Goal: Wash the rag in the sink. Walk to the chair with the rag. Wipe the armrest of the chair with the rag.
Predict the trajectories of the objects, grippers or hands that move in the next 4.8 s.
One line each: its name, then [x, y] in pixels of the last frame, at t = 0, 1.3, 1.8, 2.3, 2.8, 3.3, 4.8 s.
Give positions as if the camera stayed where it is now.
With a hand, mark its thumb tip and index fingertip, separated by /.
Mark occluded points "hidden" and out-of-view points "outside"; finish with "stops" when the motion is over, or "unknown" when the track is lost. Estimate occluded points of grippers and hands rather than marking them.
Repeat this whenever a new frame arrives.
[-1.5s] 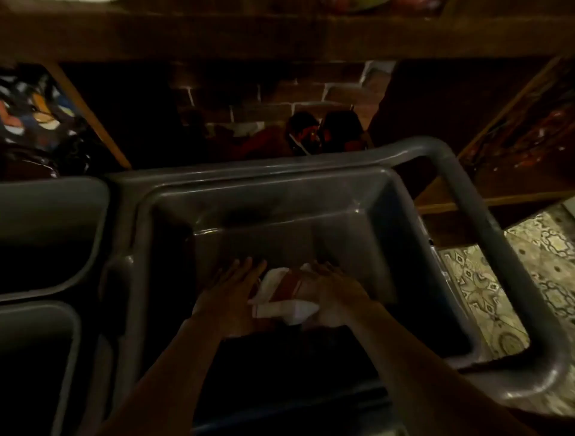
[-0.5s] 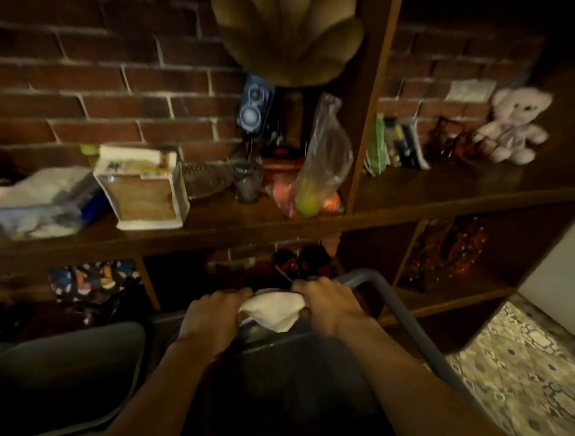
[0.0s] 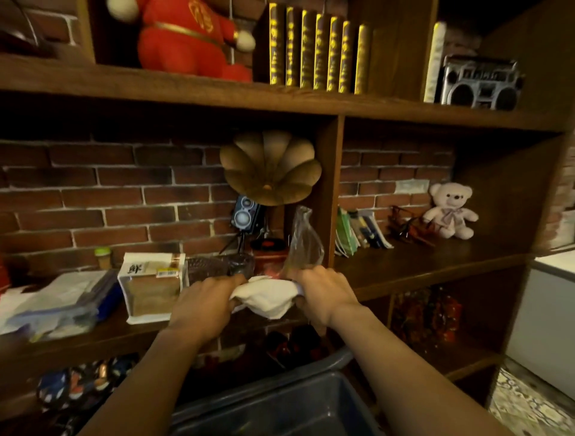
white rag with pink stripes: [267, 296] outside outside outside outside outside outside
left hand: [241, 301]/[245, 286] outside outside outside outside outside outside
right hand: [295, 295]/[282, 280] outside outside outside outside outside outside

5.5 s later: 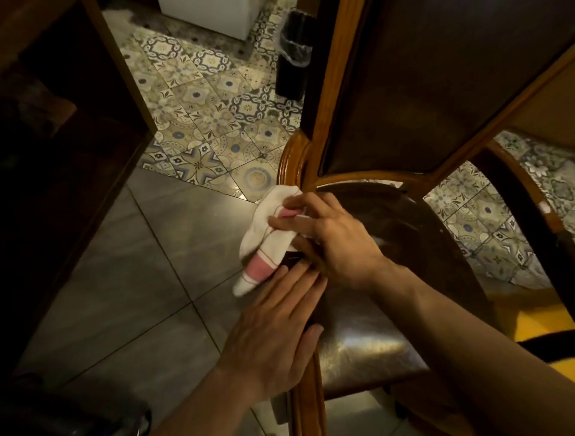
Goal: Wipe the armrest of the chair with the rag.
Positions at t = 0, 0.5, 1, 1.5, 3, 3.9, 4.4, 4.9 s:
white rag with pink stripes: [270, 236] [266, 156] [266, 222] [300, 237] outside outside outside outside
left hand: [321, 318]/[322, 273] [318, 319]/[321, 271] [318, 312]/[320, 267] [328, 323]/[336, 282] outside outside outside outside
right hand: [294, 237]/[271, 217] [282, 162]/[275, 139] [289, 221]/[266, 204] [312, 285]/[289, 243] outside outside outside outside

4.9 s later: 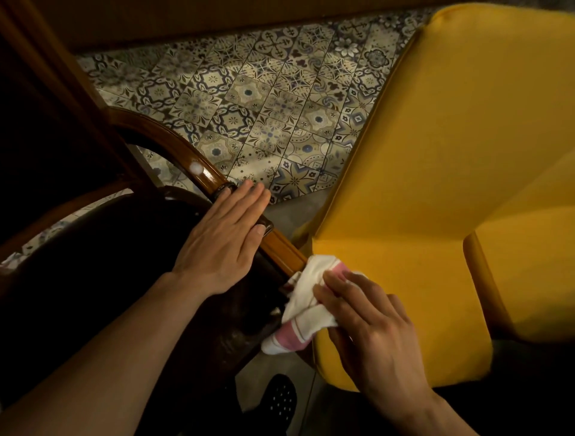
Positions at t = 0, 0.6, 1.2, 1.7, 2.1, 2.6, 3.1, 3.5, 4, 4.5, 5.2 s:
white rag with pink stripes: [310, 298] [268, 258] [304, 207] [160, 134] [174, 168] [122, 134] [171, 164] [188, 176] [193, 178] [200, 176] [275, 266]
left hand: [259, 222]/[265, 188] [258, 219]/[265, 188] [244, 208]/[244, 175] [269, 225]/[267, 192] [267, 224]/[266, 192] [266, 223]/[266, 191] [266, 226]/[265, 191] [270, 228]/[266, 191] [267, 224]/[265, 192] [252, 232]/[255, 221] [245, 265]/[251, 228]
right hand: [326, 322]/[320, 286] [269, 263]/[266, 234] [327, 192]/[325, 195] [188, 132]/[172, 109] [197, 176]/[177, 169] [156, 134]/[132, 128] [195, 163]/[180, 159] [215, 168]/[199, 170] [224, 174]/[203, 172] [229, 184]/[205, 175] [252, 290]/[246, 235]

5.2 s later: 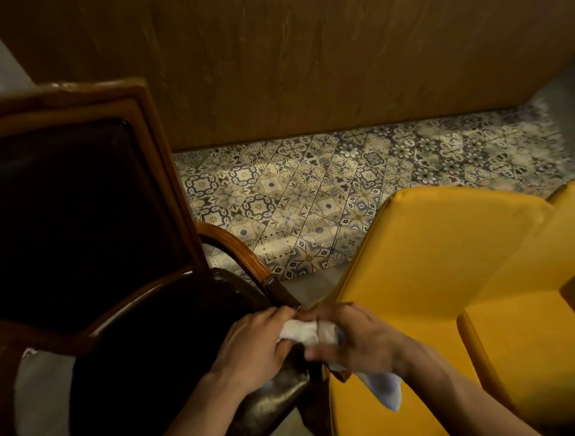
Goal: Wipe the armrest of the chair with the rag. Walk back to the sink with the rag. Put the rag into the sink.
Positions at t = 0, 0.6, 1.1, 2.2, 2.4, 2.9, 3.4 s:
white rag with pink stripes: [314, 336] [281, 212] outside hidden hidden hidden hidden
left hand: [294, 335]/[298, 311] [228, 215]/[243, 177] unknown
right hand: [305, 350]/[298, 316] [339, 224]/[337, 201] unknown

